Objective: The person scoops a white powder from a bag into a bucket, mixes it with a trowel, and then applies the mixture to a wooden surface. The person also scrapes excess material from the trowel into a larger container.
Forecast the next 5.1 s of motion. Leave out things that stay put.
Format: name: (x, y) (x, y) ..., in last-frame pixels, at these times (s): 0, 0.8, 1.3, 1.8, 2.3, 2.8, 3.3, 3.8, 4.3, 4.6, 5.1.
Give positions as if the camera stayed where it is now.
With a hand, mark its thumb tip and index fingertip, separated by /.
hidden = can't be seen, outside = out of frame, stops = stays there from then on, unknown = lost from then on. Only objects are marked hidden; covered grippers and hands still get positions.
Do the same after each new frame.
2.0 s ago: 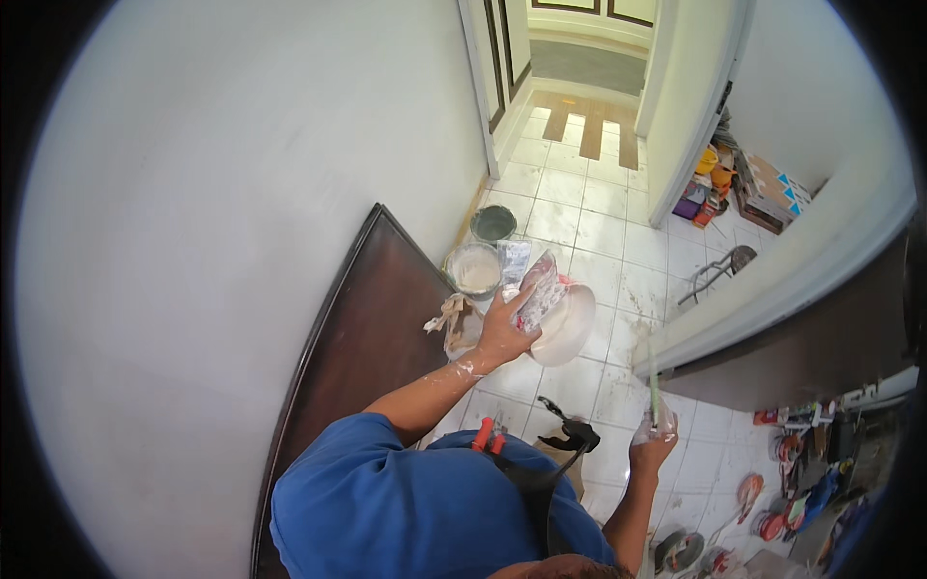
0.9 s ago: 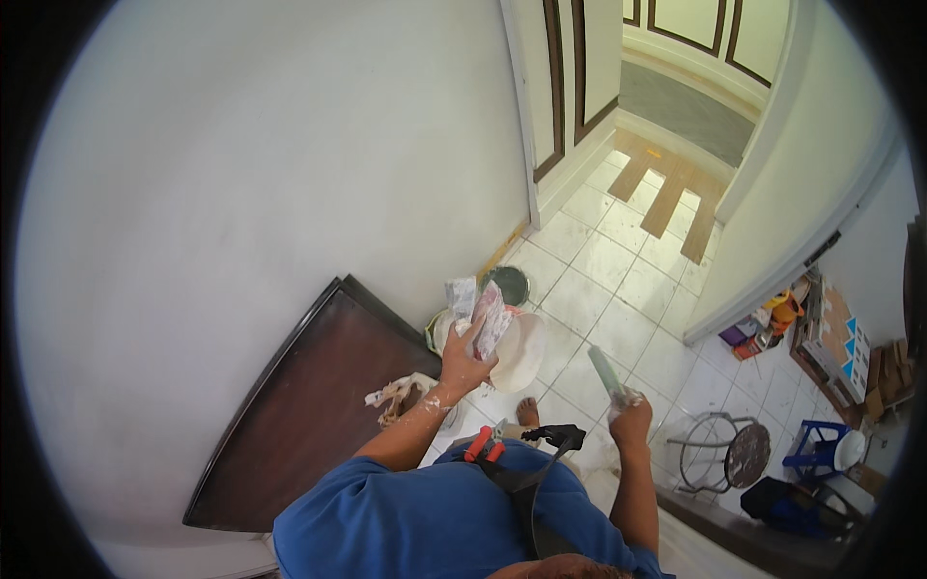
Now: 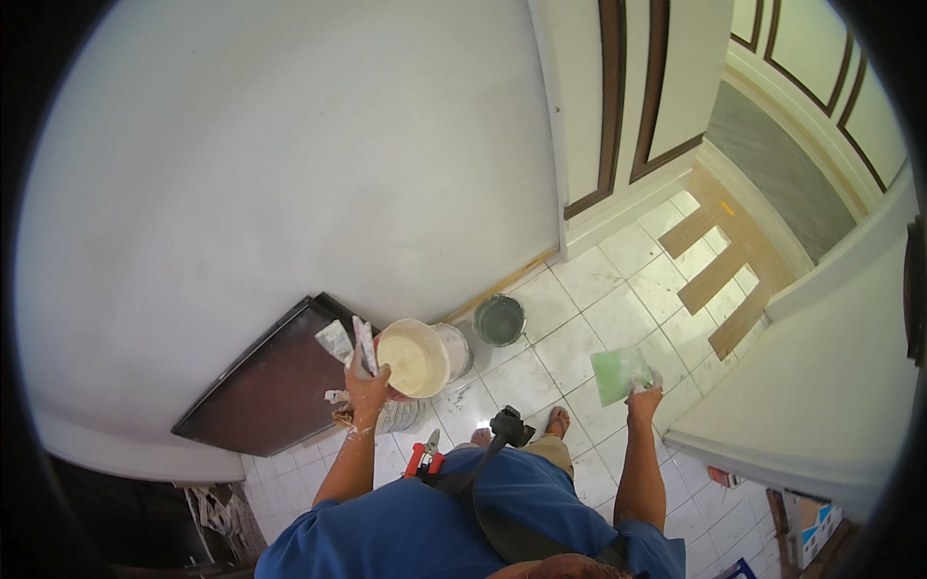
red plastic tub with white inside: (411, 359) (346, 458) (328, 468) (315, 471) (298, 483) (351, 498) (413, 474) (431, 455) stops
green plastic scraper: (620, 375) (486, 352) (425, 356) (393, 345) (369, 385) (384, 438) (440, 428) (458, 427) (476, 419) (451, 443) (451, 443)
plaster-stained red scraper: (365, 346) (339, 492) (348, 515) (371, 524) (365, 516) (416, 522) (461, 486) (452, 468) (433, 458) (435, 440) (471, 416)
metal putty knife: (339, 346) (342, 505) (353, 523) (372, 529) (363, 524) (413, 528) (456, 494) (450, 474) (434, 470) (434, 454) (439, 450)
left hand: (386, 369)/(362, 341) (353, 484)/(359, 484) (355, 504)/(361, 503) (371, 506)/(374, 510) (369, 500)/(366, 505) (410, 506)/(410, 510) (453, 472)/(455, 484) (459, 462)/(450, 470) (444, 449)/(433, 464) (450, 430)/(435, 451) (452, 442)/(439, 447)
right hand: (633, 379)/(647, 367) (514, 357)/(514, 351) (460, 368)/(462, 362) (442, 336)/(428, 337) (400, 366)/(397, 352) (407, 417)/(402, 414) (454, 410)/(447, 406) (470, 413)/(467, 411) (489, 402)/(483, 400) (451, 428)/(453, 427) (465, 413)/(464, 412)

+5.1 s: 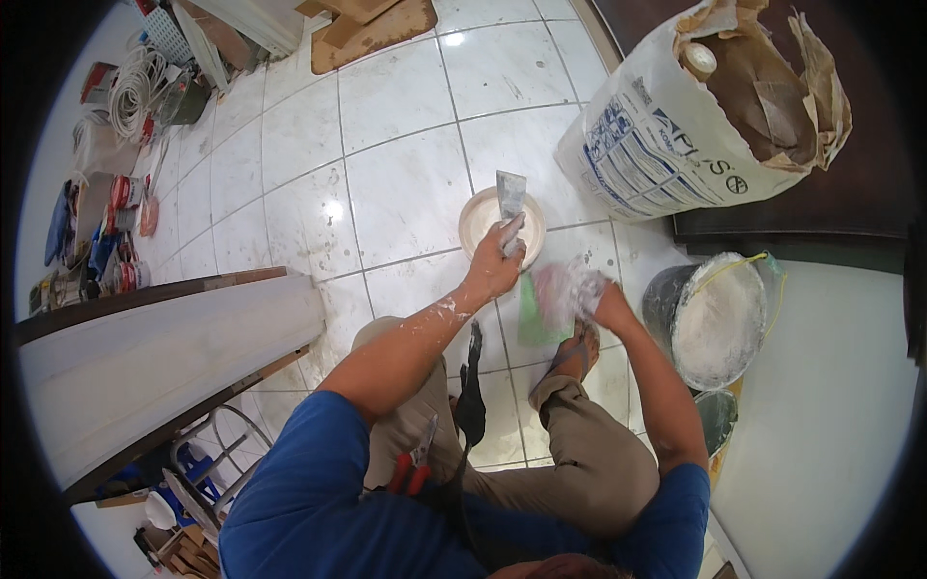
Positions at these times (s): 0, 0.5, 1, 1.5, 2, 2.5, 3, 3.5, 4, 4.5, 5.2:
red plastic tub with white inside: (501, 227) (501, 227) (520, 230) (506, 236) (503, 243) (515, 244) (517, 234) (522, 230) (524, 228) (520, 220) (479, 200)
plaster-stained red scraper: (565, 294) (542, 322) stops
metal putty knife: (510, 207) (553, 234) (554, 252) (556, 229) (555, 232) (559, 237) (573, 242) (574, 247) (546, 270) (553, 245) (538, 227)
left hand: (524, 248)/(517, 209) (540, 255)/(539, 234) (485, 234)/(481, 221) (499, 195)/(489, 196) (507, 209)/(505, 201) (513, 212)/(513, 205) (520, 212)/(518, 196) (523, 211)/(515, 193) (520, 205)/(511, 187) (512, 202)/(495, 181) (465, 185)/(436, 189)
right hand: (577, 289)/(578, 280) (555, 292)/(564, 252) (569, 290)/(575, 266) (566, 246)/(556, 225) (577, 247)/(559, 227) (586, 257)/(584, 254) (585, 259)/(582, 247) (590, 268)/(590, 265) (565, 287)/(563, 278) (560, 261)/(563, 257) (561, 256)/(556, 229)

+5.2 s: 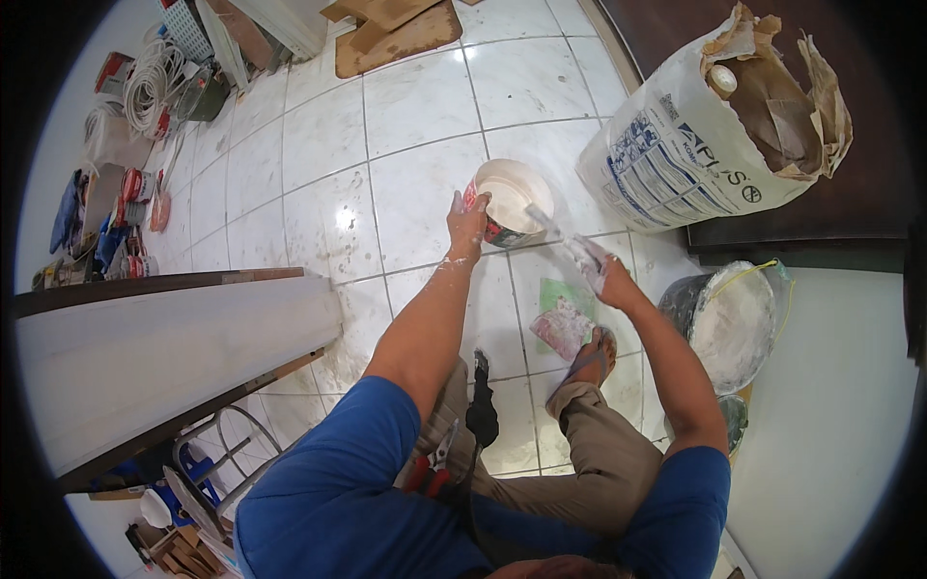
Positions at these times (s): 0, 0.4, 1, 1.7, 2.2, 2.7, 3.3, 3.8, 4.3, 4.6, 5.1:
red plastic tub with white inside: (510, 204) (487, 191) (529, 184) (491, 148) (497, 149) (483, 139) (478, 140) (488, 144) (480, 163) (522, 173) (490, 172)
metal putty knife: (559, 234) (556, 290) (556, 236) (562, 203) (568, 177) (562, 188) (561, 191) (552, 220) (614, 236) (601, 190) (579, 150)
left hand: (489, 192)/(458, 196) (477, 190)/(451, 185) (507, 210)/(489, 164) (466, 192)/(447, 152) (467, 197)/(457, 152) (465, 180)/(447, 152) (461, 173)/(466, 172) (477, 175)/(470, 163) (470, 175)/(455, 177) (499, 182)/(480, 175) (482, 187)/(454, 170)
right hand: (581, 263)/(576, 237) (587, 302)/(577, 281) (571, 253)/(568, 265) (580, 238)/(585, 218) (576, 199)/(584, 170) (584, 229)/(587, 208) (584, 229)/(581, 203) (585, 249)/(578, 224) (609, 249)/(615, 218) (599, 213)/(606, 193) (591, 193)/(598, 167)

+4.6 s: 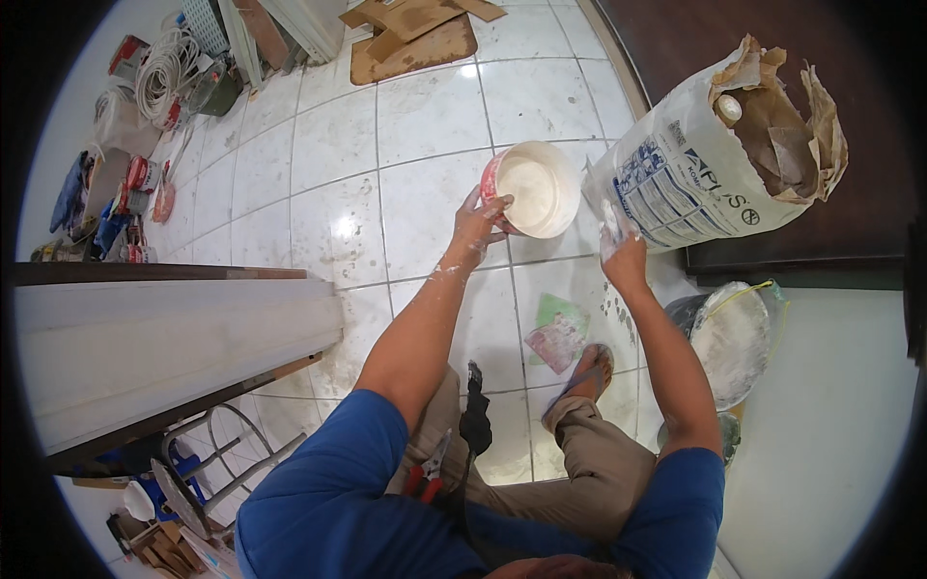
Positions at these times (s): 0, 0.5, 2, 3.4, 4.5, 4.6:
red plastic tub with white inside: (530, 190) (499, 187) (606, 322) (561, 253) (627, 403) (626, 405)
metal putty knife: (605, 210) (588, 170) (576, 389) (571, 358) stops
left hand: (508, 197)/(488, 189) (491, 201)/(463, 182) (582, 270)/(597, 275) (427, 205)/(433, 214) (624, 384)/(611, 373) (624, 389)/(612, 376)
right hand: (603, 232)/(610, 213) (597, 212)/(605, 187) (573, 393)/(575, 380) (576, 288)/(567, 258) (668, 481)/(652, 467) (671, 479)/(654, 465)

